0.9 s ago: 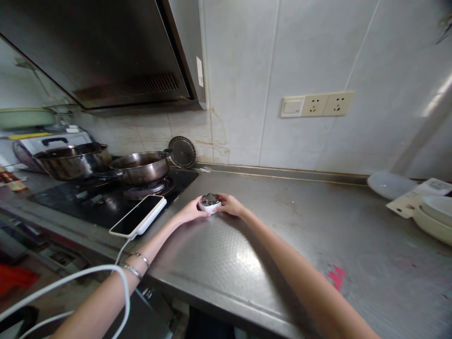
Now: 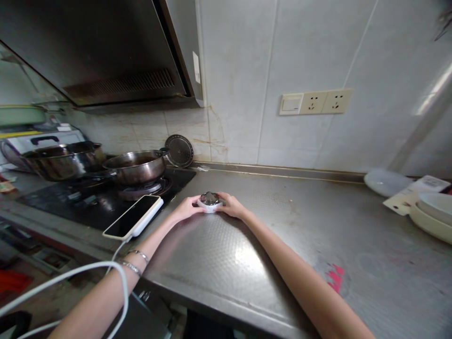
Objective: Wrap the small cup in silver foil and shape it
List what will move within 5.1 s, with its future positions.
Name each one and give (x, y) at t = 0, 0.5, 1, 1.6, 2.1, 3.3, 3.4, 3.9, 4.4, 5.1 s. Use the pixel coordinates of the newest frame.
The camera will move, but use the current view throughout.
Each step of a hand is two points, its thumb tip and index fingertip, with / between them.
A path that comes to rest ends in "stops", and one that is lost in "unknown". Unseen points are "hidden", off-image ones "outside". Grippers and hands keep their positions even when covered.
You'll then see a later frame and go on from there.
small clear glass cup: (209, 201) (241, 201) (293, 214) (288, 216) (288, 217) (297, 223) stops
small white wipe: (209, 208) (239, 207) (287, 221) (284, 224) (283, 225) (289, 214) (288, 213) (288, 211) stops
left hand: (207, 211)/(209, 200) (236, 211)/(236, 198) (286, 225)/(284, 211) (282, 227)/(280, 209) (284, 229)/(280, 209) (288, 217)/(274, 187) (289, 217)/(273, 187) (289, 218)/(284, 198) (290, 215)/(281, 193) (286, 223)/(265, 191)
right hand: (214, 211)/(212, 196) (245, 211)/(242, 192) (297, 225)/(292, 204) (292, 227)/(288, 206) (292, 228)/(288, 208) (308, 214)/(302, 215) (310, 211)/(304, 214) (303, 213)/(300, 216) (297, 216)/(292, 206) (296, 206)/(291, 205)

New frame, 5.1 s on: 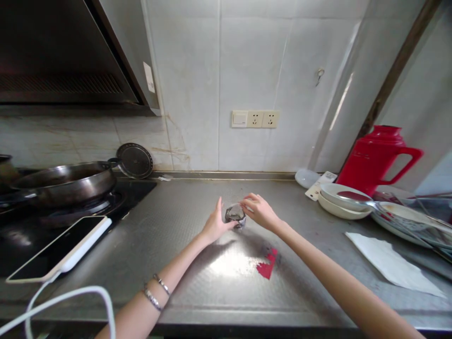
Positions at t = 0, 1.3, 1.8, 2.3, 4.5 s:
left hand: (236, 223)/(220, 197) (241, 229)/(234, 210) stops
right hand: (242, 206)/(239, 206) (244, 227)/(236, 228) unknown

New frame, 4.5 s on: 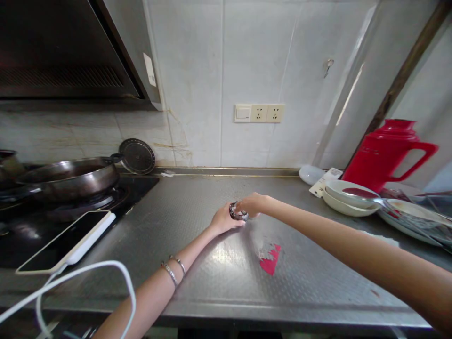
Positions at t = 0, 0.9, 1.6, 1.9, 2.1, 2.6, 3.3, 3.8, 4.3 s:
left hand: (243, 224)/(236, 207) (243, 223)/(236, 206) (243, 224)/(236, 207) (243, 223)/(236, 205) (243, 223)/(236, 206) (243, 223)/(236, 206) (243, 224)/(236, 206) (245, 224)/(236, 204) (224, 185)/(235, 193)

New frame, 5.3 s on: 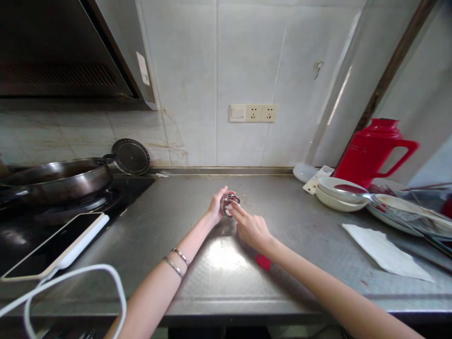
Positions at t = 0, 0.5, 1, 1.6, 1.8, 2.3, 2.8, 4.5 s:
left hand: (227, 186)/(234, 193) (218, 185)/(229, 189) (222, 185)/(238, 195) (221, 185)/(229, 188) (221, 185)/(229, 189) (228, 191)/(235, 193) (232, 193)/(236, 195) (223, 189)/(230, 193)
right hand: (242, 224)/(229, 211) (228, 217)/(222, 211) (242, 212)/(240, 215) (233, 214)/(226, 210) (230, 215)/(222, 210) (243, 210)/(239, 212) (242, 216)/(240, 218) (237, 209)/(234, 208)

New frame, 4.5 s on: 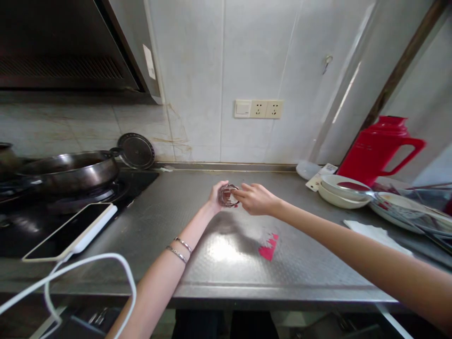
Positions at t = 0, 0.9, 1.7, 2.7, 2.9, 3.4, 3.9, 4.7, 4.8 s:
small clear glass cup: (228, 195) (227, 195) (233, 201) (234, 195) (238, 199) (234, 194) (233, 193) (235, 202) (234, 198)
small white wipe: (232, 199) (225, 195) (236, 205) (235, 200) (239, 200) (232, 197) (233, 194) (238, 207) (237, 203)
left hand: (228, 182)/(235, 186) (221, 183)/(229, 186) (235, 186)/(243, 194) (233, 182)/(239, 185) (238, 185)/(242, 189) (228, 182)/(234, 184) (226, 182)/(235, 185) (237, 188)/(245, 192) (234, 185)/(241, 190)
right hand: (242, 202)/(239, 201) (225, 206)/(224, 205) (243, 207)/(244, 208) (248, 203)/(240, 204) (249, 203)/(246, 205) (237, 201)/(234, 208) (238, 206)/(234, 204) (246, 206)/(249, 209) (248, 204)/(249, 208)

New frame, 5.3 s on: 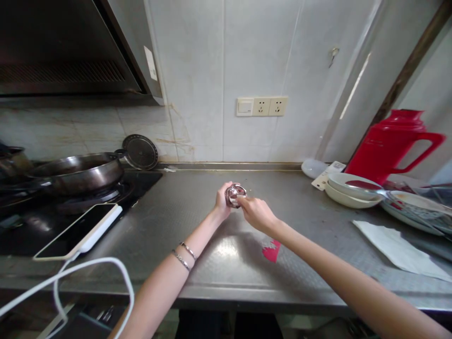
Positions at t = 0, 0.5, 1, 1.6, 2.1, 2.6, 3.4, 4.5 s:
right hand: (245, 205)/(239, 206) (235, 209)/(229, 206) (245, 208)/(245, 211) (241, 207)/(239, 212) (254, 204)/(247, 206) (245, 206)/(233, 203) (240, 193)/(240, 187) (240, 202)/(241, 202)

